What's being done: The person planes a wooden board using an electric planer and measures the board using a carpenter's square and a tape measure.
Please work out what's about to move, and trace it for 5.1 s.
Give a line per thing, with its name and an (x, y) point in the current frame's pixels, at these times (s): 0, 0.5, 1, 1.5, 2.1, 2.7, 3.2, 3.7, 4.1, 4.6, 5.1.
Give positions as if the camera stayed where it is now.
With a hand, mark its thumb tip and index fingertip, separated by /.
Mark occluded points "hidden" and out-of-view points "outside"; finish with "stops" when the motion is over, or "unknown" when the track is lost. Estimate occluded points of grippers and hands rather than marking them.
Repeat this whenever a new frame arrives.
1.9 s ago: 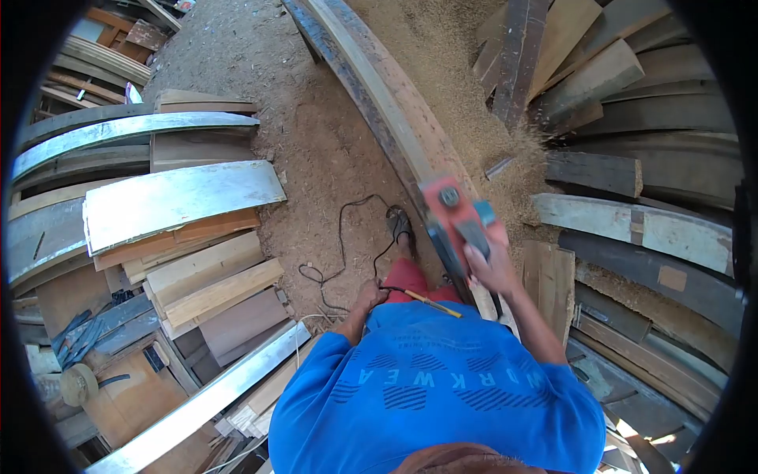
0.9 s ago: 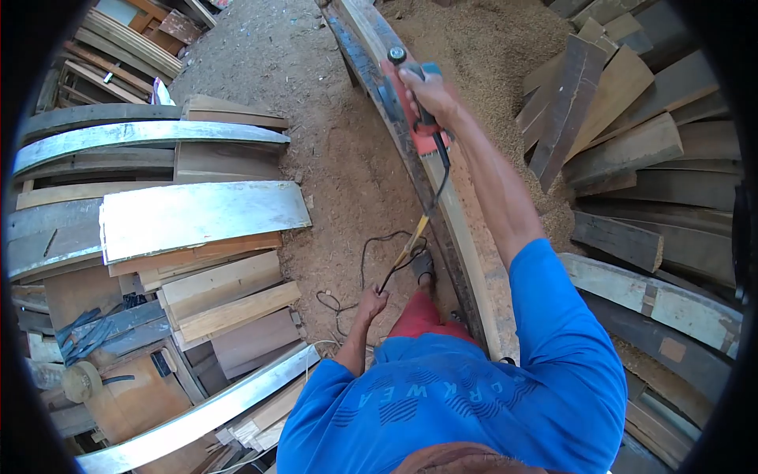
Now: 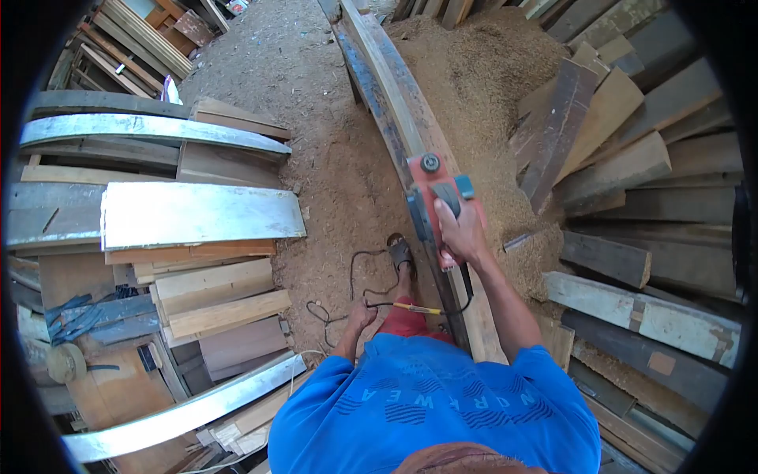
red electric planer: (438, 201) (369, 37) (406, 119) (418, 145) (355, 8) (392, 90) (351, 13) (352, 13) (397, 91) (364, 20) (464, 160)
black power cord with yellow tape: (400, 306) (377, 197) (391, 264) (416, 267) (387, 121) (404, 197) (384, 118) (382, 115) (413, 210) (386, 130) (381, 189)
left hand: (374, 308)/(369, 307) (367, 234)/(362, 238) (366, 274)/(361, 276) (377, 227)/(368, 226) (371, 95)/(363, 104) (373, 98)/(362, 106) (364, 85)/(361, 91) (364, 81)/(357, 89) (364, 84)/(359, 91) (364, 82)/(356, 91) (371, 69)/(355, 74)
right hand: (439, 202)/(443, 208) (359, 19)/(368, 35) (401, 117)/(407, 127) (416, 151)/(424, 160) outside/(357, 7) (387, 96)/(394, 104) (346, 4)/(354, 16) (347, 5)/(354, 15) (398, 100)/(402, 104) (374, 13)/(373, 24) (481, 152)/(475, 164)

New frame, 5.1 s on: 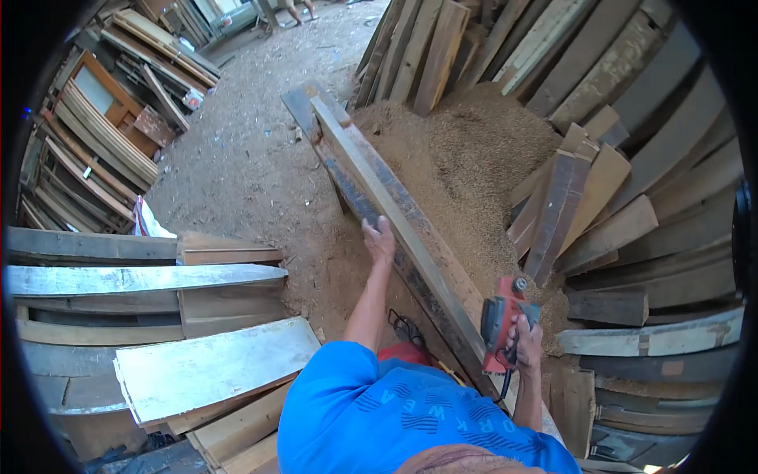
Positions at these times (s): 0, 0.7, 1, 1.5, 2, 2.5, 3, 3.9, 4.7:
red electric planer: (506, 322) outside outside outside outside outside outside outside hidden
long pale wooden board: (415, 251) (466, 342) (498, 407) (526, 447) outside outside outside outside (542, 470)
black power cord with yellow tape: (441, 365) outside outside outside outside outside hidden hidden hidden
left hand: (385, 218)/(364, 220) (490, 362)/(473, 350) (497, 431)/(502, 420) (501, 428)/(521, 432) (525, 462)/(542, 464) (533, 467)/(544, 458) outside outside outside
right hand: (521, 316)/(515, 322) (560, 446)/(552, 449) outside outside outside outside outside outside outside

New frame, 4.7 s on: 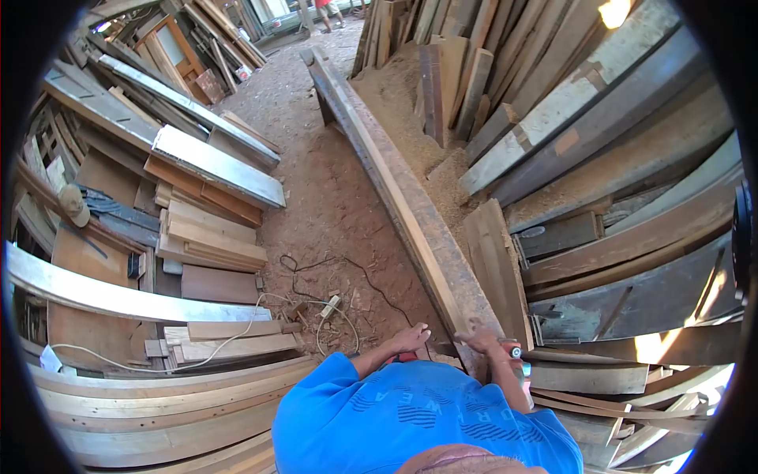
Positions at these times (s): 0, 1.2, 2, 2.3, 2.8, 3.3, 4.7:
red electric planer: (516, 361) (516, 361) (516, 361) (516, 361) (516, 361) (516, 361) (516, 337)
long pale wooden board: (397, 201) (424, 122) (370, 162) (320, 179) (345, 187) (412, 223) (415, 252)
black power cord with yellow tape: (373, 284) (373, 284) (373, 284) (373, 284) (373, 284) (373, 284) (462, 386)
left hand: (429, 332)/(424, 324) (335, 228)/(390, 203) (311, 268)/(358, 231) (325, 275)/(367, 244) (358, 270)/(392, 248) (421, 278)/(448, 293) (477, 414)/(485, 407)
right hand: (461, 337)/(475, 322) (351, 316)/(419, 253) (328, 332)/(376, 276) (304, 336)/(345, 277) (343, 337)/(399, 280) (457, 349)/(478, 318) (516, 344)/(517, 351)

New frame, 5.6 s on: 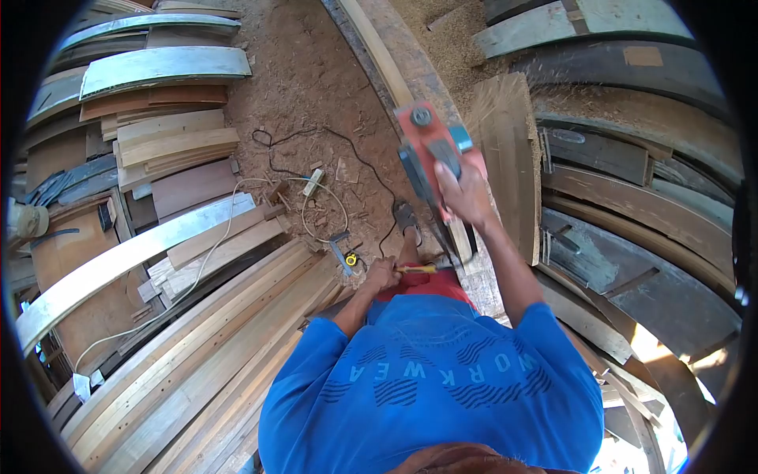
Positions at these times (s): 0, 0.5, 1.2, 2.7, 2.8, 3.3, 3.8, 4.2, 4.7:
red electric planer: (436, 156) (420, 126) (470, 256) (509, 312) stops
long pale wooden board: (381, 59) (381, 59) (381, 59) (381, 59) (381, 59) (418, 180) (435, 167) (491, 230) (450, 203)
metal carpenter's square: (338, 251) (338, 251) (338, 251) (338, 251) (338, 251) (338, 251) (338, 251) (345, 236) (344, 264)
black power cord with yellow tape: (409, 269) (401, 250) (421, 298) (412, 220) stops
left hand: (397, 274)/(395, 266) (392, 268)/(387, 264) (407, 295)/(406, 287) (438, 300)/(430, 283) (420, 306)/(414, 297) (369, 314)/(366, 311) (352, 248)/(343, 245) (338, 235)/(337, 235) (345, 264)/(336, 262)
right hand: (440, 164)/(443, 169) (415, 109)/(418, 126) (475, 282)/(475, 275) (515, 324)/(510, 328) (515, 321)/(516, 324) (445, 238)/(465, 222) (463, 231)/(476, 220) (480, 237)/(496, 227) (462, 234)/(477, 219)

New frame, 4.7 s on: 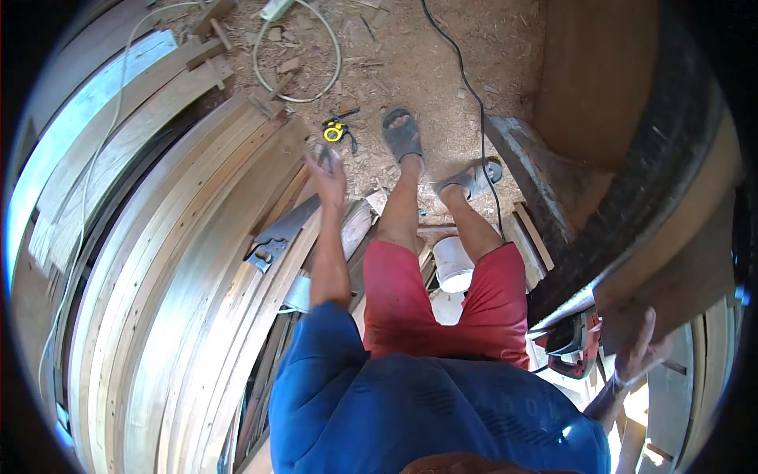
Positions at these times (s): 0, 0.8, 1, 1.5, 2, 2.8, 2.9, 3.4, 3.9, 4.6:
metal carpenter's square: (326, 156) hidden (647, 473) (664, 404) hidden hidden hidden hidden hidden hidden
left hand: (330, 157)/(312, 150) (600, 468)/outside (600, 426)/(621, 422) (633, 332)/(615, 233) outside/(532, 457) outside outside outside outside unknown
right hand: (648, 312)/(671, 293) (647, 464)/(634, 451) (660, 436)/(658, 416) (622, 363)/(639, 350) unknown

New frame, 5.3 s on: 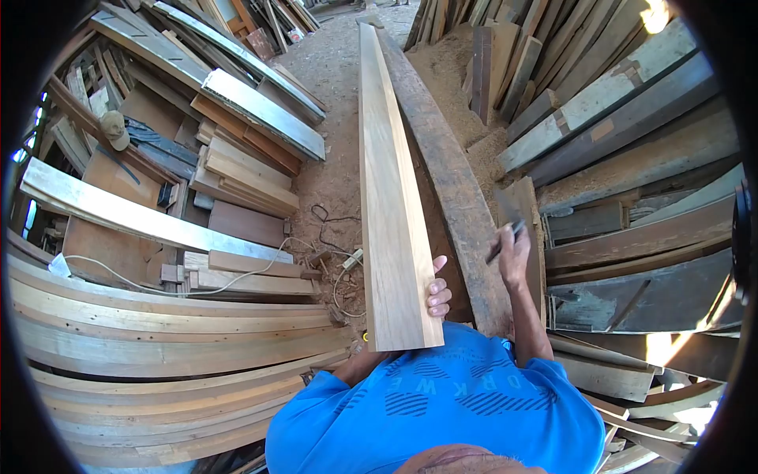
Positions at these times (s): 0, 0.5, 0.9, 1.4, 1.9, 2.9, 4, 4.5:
long pale wooden board: (391, 190) (407, 186) (411, 191) (417, 207) (429, 231) (470, 250) (479, 248) (398, 212)
metal carpenter's square: (503, 241) (501, 274) stops
yellow tape measure: (365, 337) (365, 337) (365, 337) (365, 337) (365, 337) (365, 337) (372, 361) (384, 330)
left hand: (403, 262)/(447, 260) (410, 271)/(453, 275) (384, 275)/(436, 262) (396, 301)/(453, 293) (405, 293)/(458, 282) (373, 337)/(361, 340) (368, 354)/(367, 357) (379, 313)/(392, 316)
right hand: (504, 227)/(502, 228) (489, 306)/(494, 299) (491, 302)/(497, 296) (488, 313)/(493, 311) (554, 310)/(554, 312) (462, 345)/(462, 355) (464, 350)/(469, 362) (431, 341)/(421, 337)

